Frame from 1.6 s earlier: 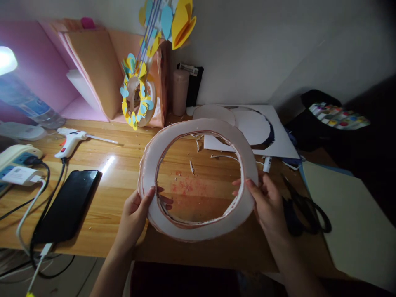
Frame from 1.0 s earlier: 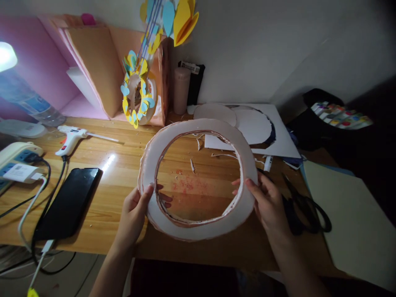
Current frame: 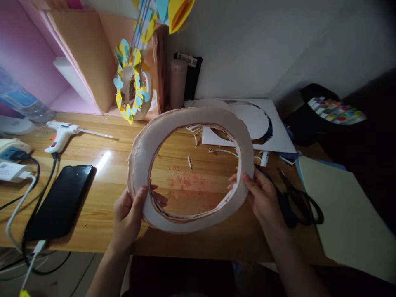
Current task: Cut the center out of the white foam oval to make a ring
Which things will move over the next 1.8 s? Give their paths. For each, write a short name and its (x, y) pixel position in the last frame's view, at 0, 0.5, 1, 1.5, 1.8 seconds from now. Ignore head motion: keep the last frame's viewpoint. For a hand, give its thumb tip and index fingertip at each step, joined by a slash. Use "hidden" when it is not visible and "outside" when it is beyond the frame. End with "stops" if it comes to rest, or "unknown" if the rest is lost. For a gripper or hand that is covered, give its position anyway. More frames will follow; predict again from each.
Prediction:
white foam oval ring: (191, 170) (194, 168) (207, 161) (201, 169) (201, 171)
left hand: (145, 188)/(152, 187) (144, 186)/(153, 185) (145, 188)/(155, 191) (156, 187)/(161, 186) (159, 189)/(162, 190)
right hand: (243, 174)/(238, 171) (247, 175)/(242, 175) (257, 180)/(254, 176) (248, 173)/(246, 173) (247, 173)/(245, 174)

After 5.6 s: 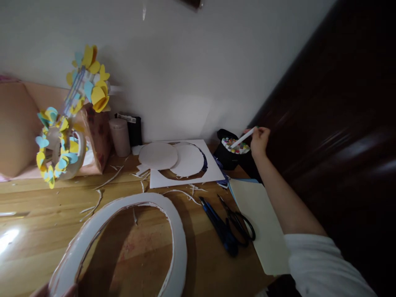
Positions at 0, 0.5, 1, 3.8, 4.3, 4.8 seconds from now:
white marker with teal end: (244, 138) (225, 190) (190, 276) (243, 227) (315, 247) (325, 247)
stack of cream and blue paper sheets: (260, 224) (260, 224) (260, 224) (260, 224) (271, 228) (278, 231)
right hand: (254, 126)/(249, 127) (231, 163)/(225, 169) (184, 225)/(178, 229) (236, 227)/(238, 223) (293, 237)/(309, 243) (308, 239)/(322, 240)

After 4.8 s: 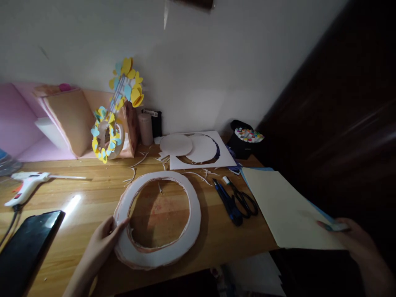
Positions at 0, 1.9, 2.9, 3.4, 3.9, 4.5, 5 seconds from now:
white marker with teal end: (337, 227) (273, 199) (241, 203) (179, 196) (190, 184) (191, 184) (193, 182)
black scissors: (244, 199) (266, 190) hidden hidden (246, 193) stops
stack of cream and blue paper sheets: (286, 210) (241, 200) stops
right hand: (319, 221)/(335, 222) (261, 197)/(267, 198) (226, 192)/(223, 194) (166, 189)/(164, 184) (180, 183)/(183, 177) stops

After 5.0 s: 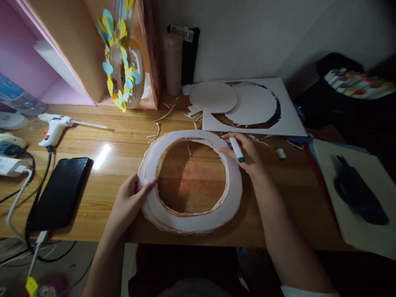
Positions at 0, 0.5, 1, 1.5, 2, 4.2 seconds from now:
white foam oval ring: (190, 181) (190, 181) (189, 181) (190, 181) (187, 180) (210, 250)
white marker with teal end: (236, 148) (237, 149) (235, 150) (233, 152) (233, 152) (350, 192)
left hand: (156, 180)/(154, 178) (156, 181)/(153, 182) (155, 180)/(152, 184) (154, 181)/(152, 183) (150, 180)/(151, 176) (97, 226)/(110, 210)
right hand: (218, 148)/(223, 140) (218, 150)/(223, 140) (216, 151)/(221, 141) (216, 152)/(219, 142) (217, 150)/(220, 141) (318, 185)/(323, 188)

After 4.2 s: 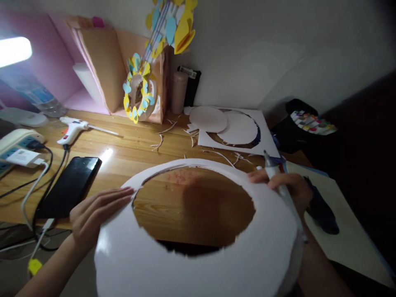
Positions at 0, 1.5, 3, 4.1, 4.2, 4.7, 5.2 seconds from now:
white foam oval ring: (197, 223) (191, 178) (190, 184) (186, 183) stops
white marker with teal end: (282, 190) (238, 167) (232, 169) stops
left hand: (118, 203)/(126, 195) (154, 175)/(157, 171) (155, 177)/(148, 164) (153, 176)/(152, 174) (153, 176)/(152, 175) (151, 175)/(151, 181) (151, 176)/(147, 185)
right hand: (267, 186)/(269, 188) (223, 159)/(234, 157) (219, 164)/(227, 160) (219, 164)/(225, 161) (218, 164)/(225, 161) (216, 166)/(223, 162) (219, 164)/(225, 161)

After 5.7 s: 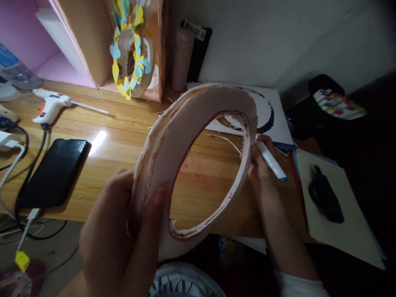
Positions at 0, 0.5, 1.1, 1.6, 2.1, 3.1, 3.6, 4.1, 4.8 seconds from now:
white foam oval ring: (198, 169) (200, 163) (199, 162) (196, 178) (190, 177) stops
white marker with teal end: (270, 160) (276, 165) (281, 164) (252, 160) (243, 160) (190, 162) (188, 162) (189, 157) hidden
right hand: (251, 147)/(257, 142) (257, 149)/(267, 144) (257, 149)/(270, 145) (232, 152)/(240, 148) (226, 153)/(233, 149) (174, 168)/(173, 167) (172, 169)/(170, 167) (173, 161)/(172, 160) unknown

